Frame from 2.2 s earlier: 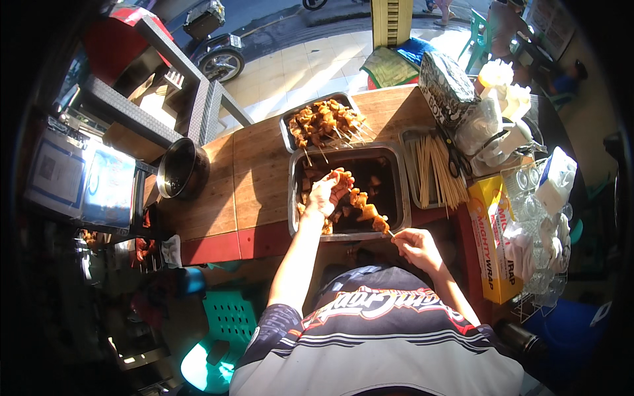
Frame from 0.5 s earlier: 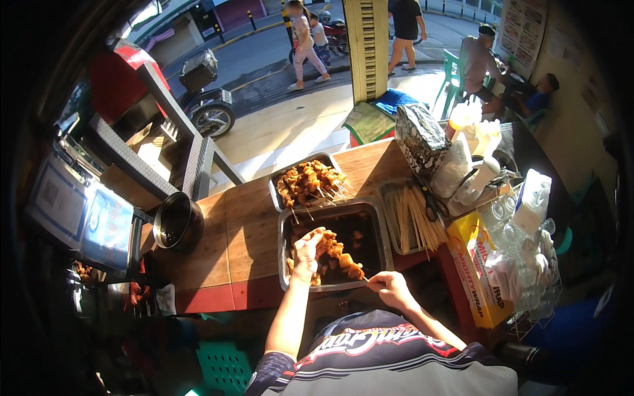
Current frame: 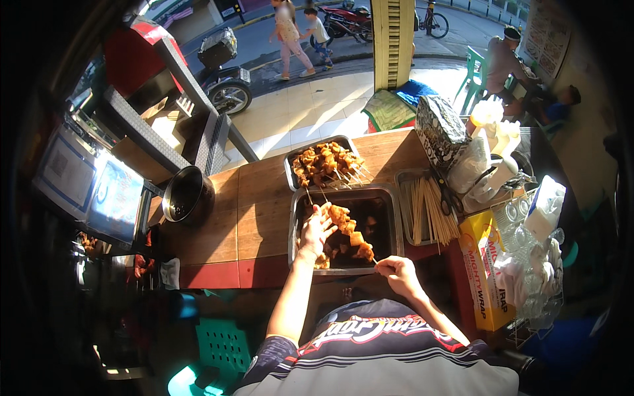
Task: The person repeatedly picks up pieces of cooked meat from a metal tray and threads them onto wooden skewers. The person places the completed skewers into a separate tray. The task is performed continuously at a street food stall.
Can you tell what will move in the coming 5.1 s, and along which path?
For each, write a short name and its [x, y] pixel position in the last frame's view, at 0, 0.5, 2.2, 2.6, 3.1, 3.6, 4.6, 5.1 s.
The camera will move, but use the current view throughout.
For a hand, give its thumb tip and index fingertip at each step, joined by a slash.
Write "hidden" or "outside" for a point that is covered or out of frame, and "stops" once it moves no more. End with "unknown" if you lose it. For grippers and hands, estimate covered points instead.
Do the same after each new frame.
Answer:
wooden meat skewer: hidden hidden hidden hidden hidden hidden [394, 227] [381, 232]
left hand: [314, 205]/[327, 204] [321, 220]/[329, 216] [346, 245]/[353, 231] [338, 250]/[329, 231] [333, 233]/[333, 223] [352, 238]/[349, 225] [346, 226]/[346, 217] [331, 210]/[334, 208]
right hand: [379, 268]/[377, 266] [380, 264]/[378, 261] [439, 227]/[440, 217] [441, 223]/[440, 218] [445, 222]/[444, 217] [442, 230]/[440, 224] [412, 246]/[411, 242] [399, 250]/[398, 247]

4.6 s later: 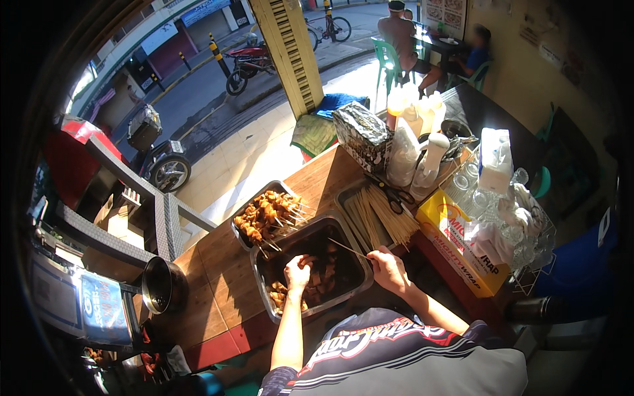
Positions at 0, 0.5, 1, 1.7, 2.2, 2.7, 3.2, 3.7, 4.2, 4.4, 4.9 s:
wooden meat skewer: [350, 249] [340, 259] [330, 265] [331, 268] [323, 273] [315, 261] [317, 248] [337, 258] [328, 276] stops
long orange meat piece: [307, 261] [294, 262] [296, 253] [308, 255] [297, 259] [316, 260] [331, 260] [349, 266] [342, 282] [339, 280] [336, 279]
left hand: [310, 263]/[307, 255] [289, 255]/[291, 252] [295, 253]/[295, 246] [304, 253]/[306, 246] [288, 252]/[294, 249] [309, 256]/[315, 252] [326, 281]/[322, 265] [309, 264]/[308, 258] [291, 257]/[296, 255] [292, 257]/[296, 254] [297, 257]/[298, 253]
right hand: [375, 259]/[372, 256] [364, 268]/[361, 265] [359, 274]/[357, 273] [354, 277]/[351, 276] [352, 288]/[348, 286] [345, 284]/[341, 282] [349, 275]/[344, 272] [364, 277]/[361, 278] [359, 288]/[358, 288] [356, 288]/[355, 288] [352, 286]/[351, 287]

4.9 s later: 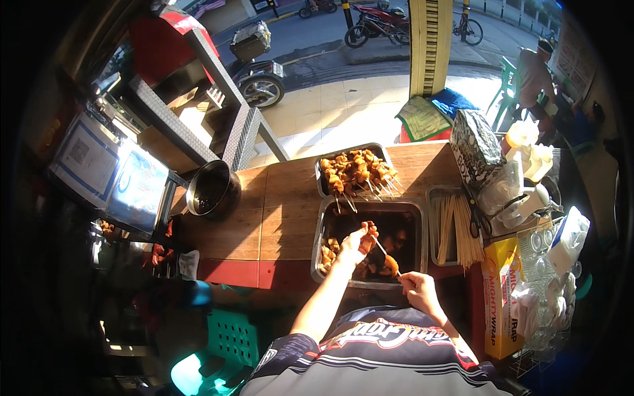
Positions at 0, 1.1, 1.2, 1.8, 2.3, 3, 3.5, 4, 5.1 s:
small reddish meat piece: [371, 231] [362, 235] [362, 234] [373, 242] [380, 251] [377, 255] [377, 255] [381, 253] [383, 256]
pale orange meat piece: hidden hidden hidden hidden [356, 232] [352, 226] [362, 233] [368, 238] [372, 238]
left hand: [365, 225]/[368, 223] [360, 224]/[364, 219] [359, 223]/[363, 217] [366, 229]/[372, 225] [352, 225]/[353, 216] [348, 222]/[346, 211] [359, 227]/[356, 214] [371, 236]/[376, 226] [367, 230]/[374, 226]

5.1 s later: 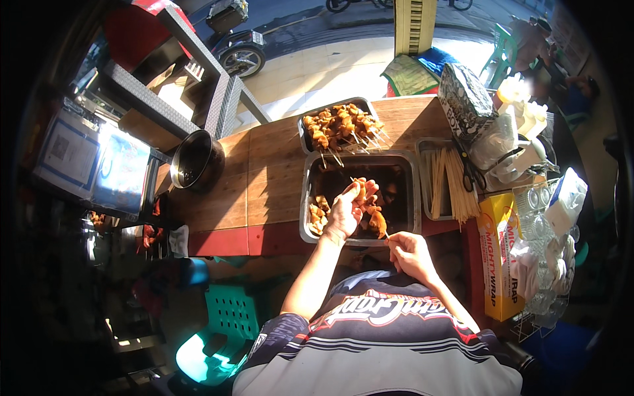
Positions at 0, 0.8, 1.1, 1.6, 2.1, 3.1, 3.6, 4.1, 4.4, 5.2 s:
wooden meat skewer: [371, 208] [396, 203] [402, 202] [403, 202] [393, 201] [403, 201] [394, 204] [383, 216] stops
long orange meat piece: [379, 223] [402, 215] [409, 214] [409, 215] [401, 212] [408, 214] [401, 215] [394, 229] stops
small reddish meat piece: [373, 210] [398, 202] [404, 201] [405, 202] [395, 200] [405, 201] [396, 202] [386, 217] stops
pale orange meat piece: [361, 192] [389, 188] [397, 188] [396, 189] [387, 186] [397, 189] [388, 190] [374, 205] stops
left hand: [355, 184]/[362, 180] [354, 218]/[351, 207] [359, 198]/[357, 183] [338, 197]/[345, 186] [345, 209]/[346, 189] [334, 198]/[337, 193] [342, 214]/[352, 202] [351, 194]/[356, 190] [348, 199]/[351, 193] [343, 213]/[350, 202]
right hand: [391, 243]/[386, 245] [412, 234]/[409, 237] [417, 235]/[413, 237] [417, 236]/[413, 237] [411, 232]/[406, 234] [417, 235]/[412, 235] [412, 236]/[407, 237] [407, 245]/[403, 246] stops

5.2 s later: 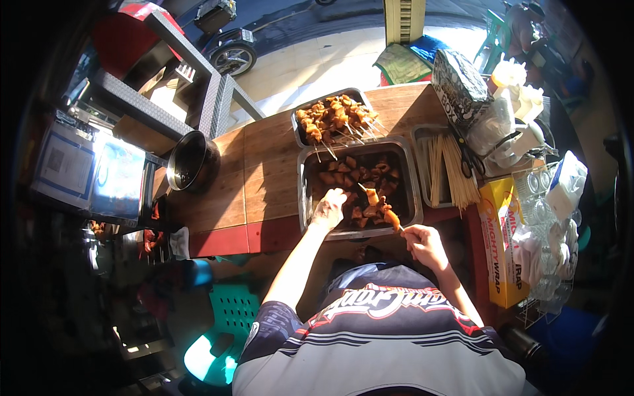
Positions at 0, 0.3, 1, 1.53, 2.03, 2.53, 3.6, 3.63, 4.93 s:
wooden meat skewer: [381, 208] [382, 208] [371, 211] [366, 215] [364, 210] [364, 210] [344, 125] [344, 125] hidden
long orange meat piece: [392, 220] [393, 220] [385, 223] [379, 226] [378, 222] [377, 222] hidden hidden hidden
small reddish meat piece: [383, 208] [384, 208] [375, 212] [368, 216] [368, 211] [367, 211] hidden hidden hidden
pale orange meat piece: [371, 197] [371, 197] [362, 203] [356, 208] [356, 202] [357, 202] hidden hidden hidden
marinated meat piece: hidden [346, 198] [335, 193] [335, 189] [342, 187] [345, 189] hidden hidden hidden
left hand: [341, 205]/[348, 194] [350, 201]/[343, 191] [330, 187]/[332, 184] [334, 185]/[333, 180] [342, 187]/[340, 180] [347, 191]/[348, 182] [329, 196]/[331, 193] [327, 196]/[329, 192] [353, 176]/[356, 174]
right hand: [406, 235]/[402, 237] [405, 235]/[402, 237] [401, 238]/[398, 239] [397, 241]/[393, 243] [393, 239]/[389, 241] [391, 240]/[388, 243] [370, 154]/[369, 151] [386, 159]/[385, 156] [409, 225]/[410, 224]

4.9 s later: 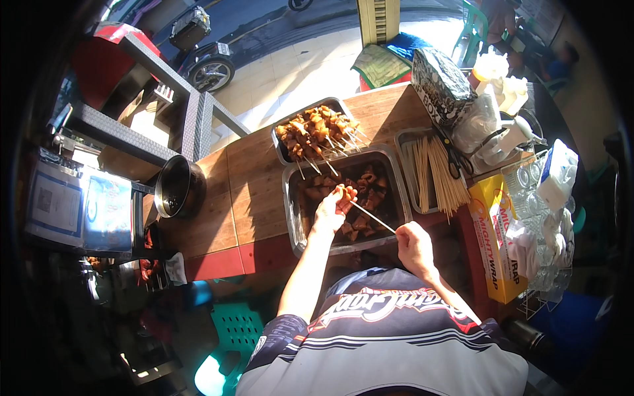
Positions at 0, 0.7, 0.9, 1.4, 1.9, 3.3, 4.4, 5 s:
wooden meat skewer: [372, 216] [364, 210] [355, 199] [359, 192] [384, 193] [357, 217] [377, 197] [361, 224]
marinated meat piece: [345, 195] [356, 200] [361, 204] [371, 202] [390, 206] [368, 227] [388, 214] [378, 238]
marinated meat piece: hidden hidden hidden hidden hidden [334, 193] [377, 198] [363, 226]
left hand: [340, 189]/[342, 186] [353, 198]/[356, 195] [357, 200]/[360, 196] [363, 200]/[368, 194] [332, 212]/[333, 203] [335, 192]/[339, 186] [331, 204]/[334, 190] [328, 193]/[331, 190]
right hand: [400, 235]/[401, 234] [385, 229]/[384, 228] [376, 221]/[376, 221] [381, 224]/[376, 219] [399, 227]/[394, 225] [383, 246]/[379, 244] [396, 226]/[392, 229] [391, 248]/[388, 247]

